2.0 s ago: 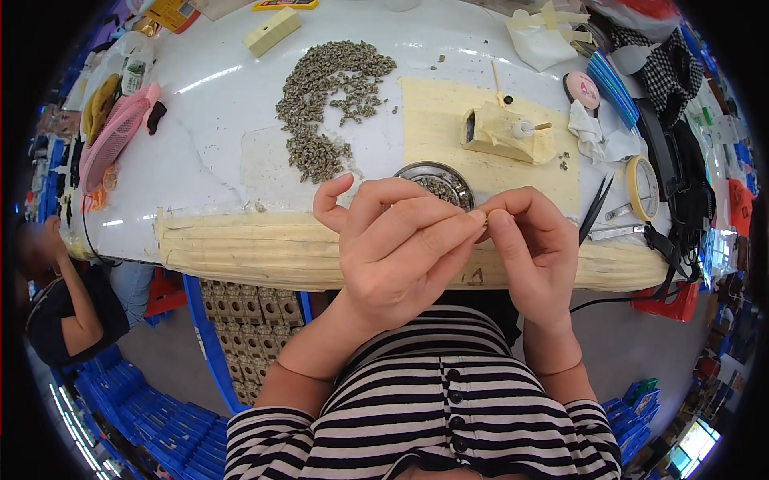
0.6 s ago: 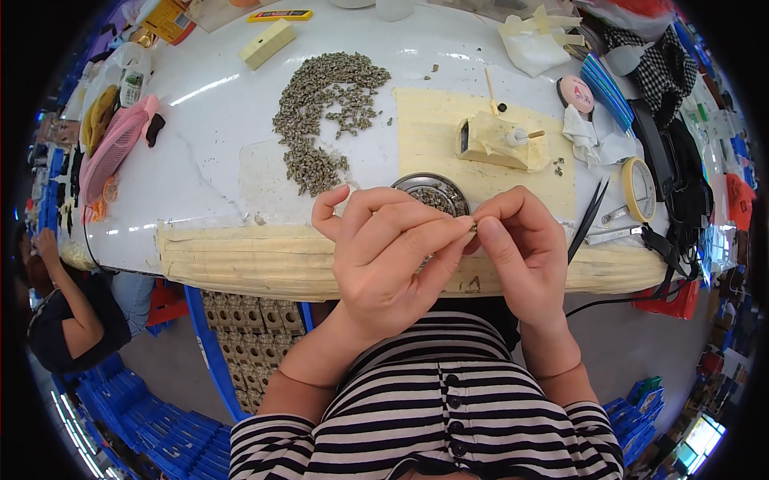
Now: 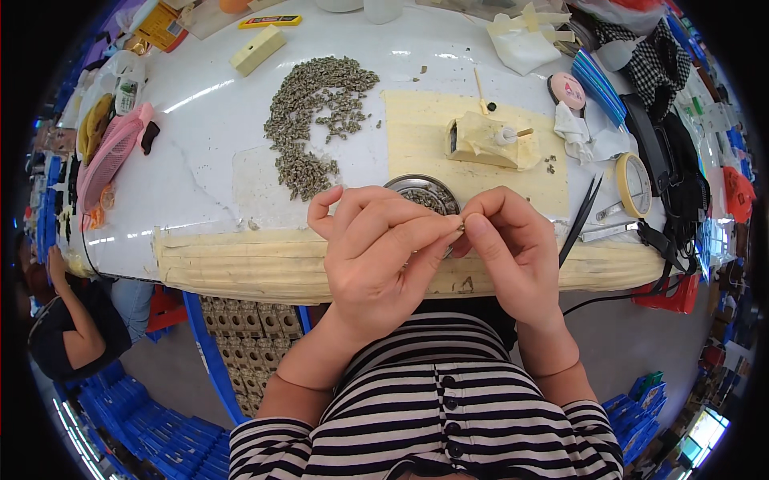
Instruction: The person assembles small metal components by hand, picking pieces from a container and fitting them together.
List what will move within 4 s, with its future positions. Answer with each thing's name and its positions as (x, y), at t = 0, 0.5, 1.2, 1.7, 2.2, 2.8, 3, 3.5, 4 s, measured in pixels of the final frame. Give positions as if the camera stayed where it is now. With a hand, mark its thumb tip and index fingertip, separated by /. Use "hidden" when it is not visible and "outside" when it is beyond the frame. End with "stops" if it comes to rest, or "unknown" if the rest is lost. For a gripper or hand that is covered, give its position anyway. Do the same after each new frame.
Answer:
right hand: (465, 221)/(459, 223) (456, 227)/(467, 224) (464, 224)/(466, 220) (468, 223)/(462, 225) (460, 234)/(462, 227) (452, 234)/(459, 209) (453, 236)/(451, 214) (451, 236)/(459, 217) (456, 240)/(457, 218)

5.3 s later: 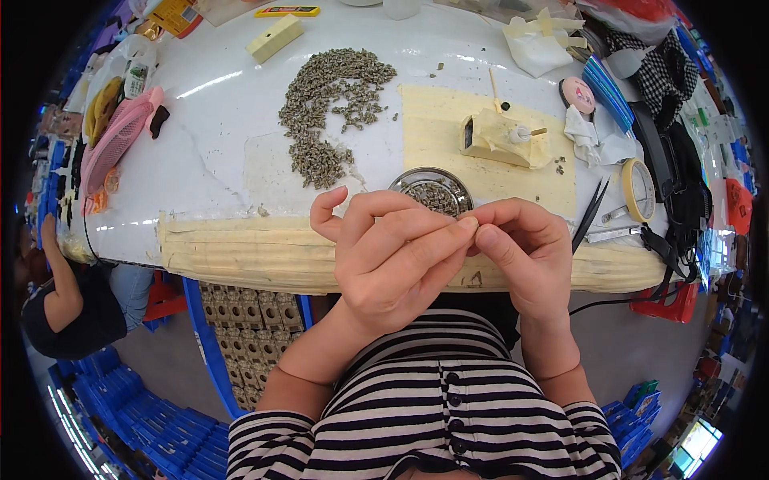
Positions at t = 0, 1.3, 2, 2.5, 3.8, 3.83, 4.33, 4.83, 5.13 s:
small grey metal component: (476, 230) (419, 182) hidden hidden hidden hidden hidden hidden hidden
left hand: (452, 238)/(464, 228) (407, 192)/(409, 186) (311, 180)/(307, 171) (346, 173)/(343, 173) (445, 236)/(439, 211) (445, 236)/(441, 212) (450, 230)/(448, 217) (453, 230)/(450, 216) (440, 234)/(439, 222)
right hand: (474, 236)/(465, 214) (490, 214)/(491, 196) (488, 214)/(490, 205) (480, 221)/(481, 213) (456, 219)/(469, 211) stops

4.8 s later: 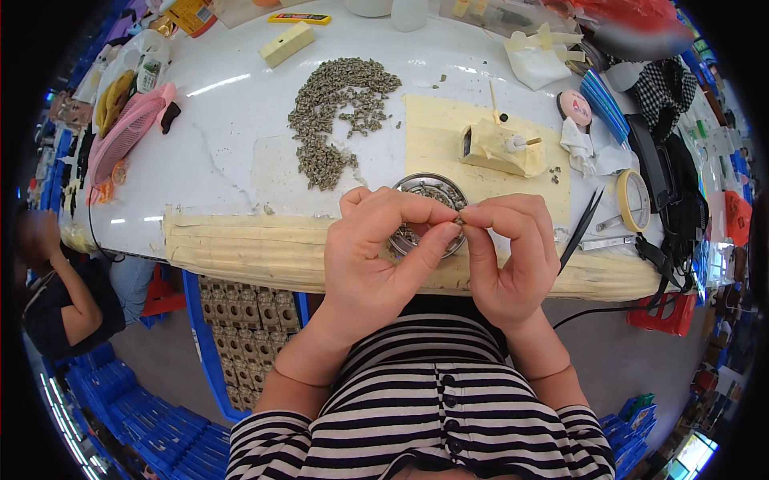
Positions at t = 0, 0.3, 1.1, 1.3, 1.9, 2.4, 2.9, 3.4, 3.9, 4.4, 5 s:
small grey metal component: (459, 221) (457, 226) (464, 213) (469, 219) (468, 221) (473, 230) (469, 224) (470, 227) (428, 190) hidden hidden
left hand: (450, 233)/(448, 219) (438, 237)/(438, 225) (444, 226)/(452, 213) (447, 227)/(457, 214) (447, 230)/(454, 216) (456, 240)/(466, 223) (453, 233)/(460, 221) unknown
right hand: (457, 223)/(468, 214) (457, 225)/(468, 216) (469, 234)/(464, 217) (475, 234)/(470, 218) (468, 233)/(473, 219) (474, 234)/(463, 226) (471, 230)/(470, 218) (466, 238)/(462, 223) (488, 211)/(488, 203) (487, 213)/(487, 207) (482, 214)/(481, 208)

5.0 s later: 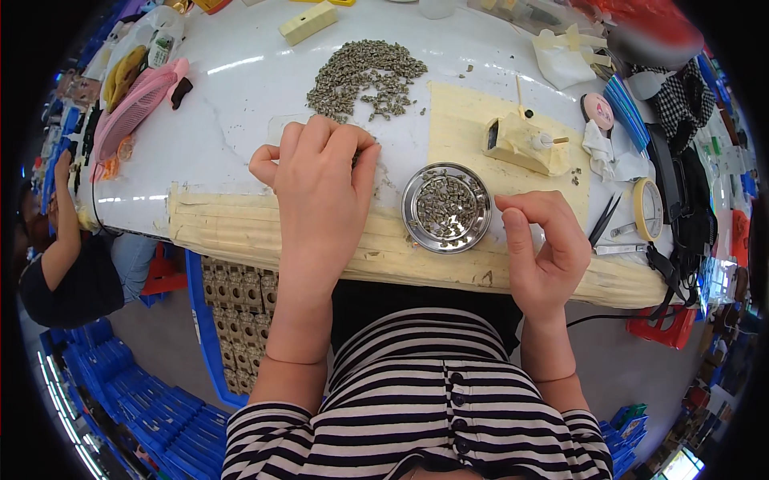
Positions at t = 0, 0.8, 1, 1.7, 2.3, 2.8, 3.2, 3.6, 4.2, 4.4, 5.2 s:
small grey metal component: hidden hidden (422, 168) (474, 226) (478, 214) (477, 211) (471, 228) (477, 223) stops
left hand: (371, 152)/(366, 151) (373, 150)/(369, 145) (407, 173)/(406, 164) (472, 237)/(439, 216) (462, 224)/(466, 212) (467, 223)/(467, 210) (471, 242)/(464, 216) (464, 237)/(467, 209) (466, 229)/(477, 207) (462, 230)/(474, 210) (468, 227)/(480, 208)
right hand: (502, 208)/(502, 203) (487, 212)/(490, 204) (480, 219)/(483, 208) (471, 232)/(476, 213) (482, 221)/(488, 200) (482, 226)/(481, 194) (478, 238)/(471, 214) (492, 238)/(470, 219) (485, 221)/(477, 215) (482, 223)/(478, 217) (479, 227)/(487, 219)

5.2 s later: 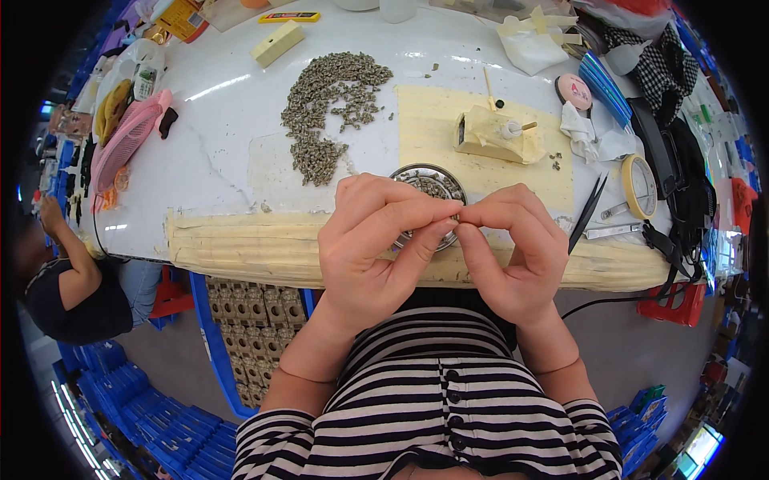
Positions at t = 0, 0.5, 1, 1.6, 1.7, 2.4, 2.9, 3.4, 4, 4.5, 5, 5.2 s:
small grey metal component: (458, 218) (459, 212) (458, 209) (455, 192) (453, 191) (451, 196) stops
needle applicator with tan handle: (529, 126) (529, 126) (529, 126) (529, 126) (529, 126) (530, 187) (510, 186) (561, 126) (522, 187) (507, 188) stops
left hand: (444, 225)/(451, 205) (442, 225)/(442, 210) (447, 218)/(443, 204) (444, 200)/(442, 185) (442, 198)/(440, 184) (434, 203)/(433, 191) stops
right hand: (456, 224)/(461, 215) (464, 217)/(470, 207) (464, 214)/(471, 201) (523, 166)/(534, 145) (540, 149)/(548, 130) (535, 184)/(530, 169) (525, 185)/(509, 169) (558, 125)/(565, 126) (534, 187)/(523, 170) (517, 189)/(509, 172) stops

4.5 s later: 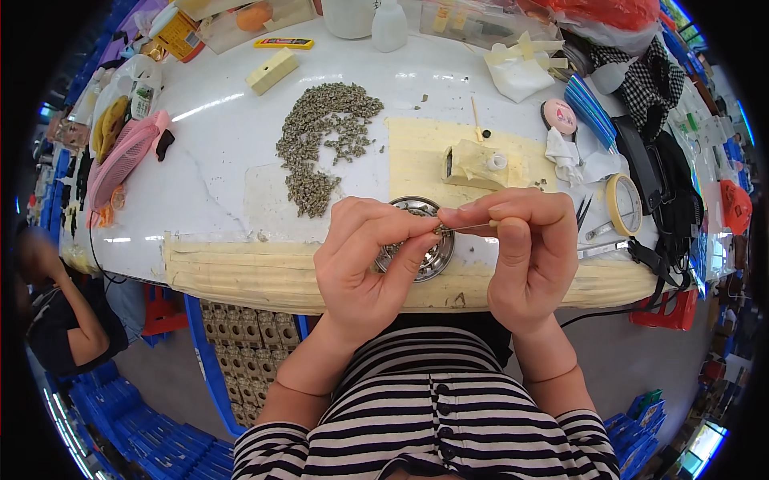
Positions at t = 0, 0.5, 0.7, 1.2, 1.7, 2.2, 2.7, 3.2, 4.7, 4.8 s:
small grey metal component: (440, 228) (440, 229) (440, 230) (441, 231) (441, 232) (440, 232) (437, 241) (446, 233) (451, 241) (451, 240)
needle applicator with tan handle: (491, 223) (493, 221) (494, 221) (494, 220) (495, 219) (538, 200) (513, 164) stops
right hand: (501, 223)/(494, 206) (503, 221)/(496, 207) (504, 221)/(497, 206) (503, 217)/(497, 205) (502, 214)/(497, 204) (540, 193)/(534, 188) (512, 169)/(525, 156) (446, 243)/(446, 236) (468, 244)/(462, 240) (466, 251)/(462, 235)

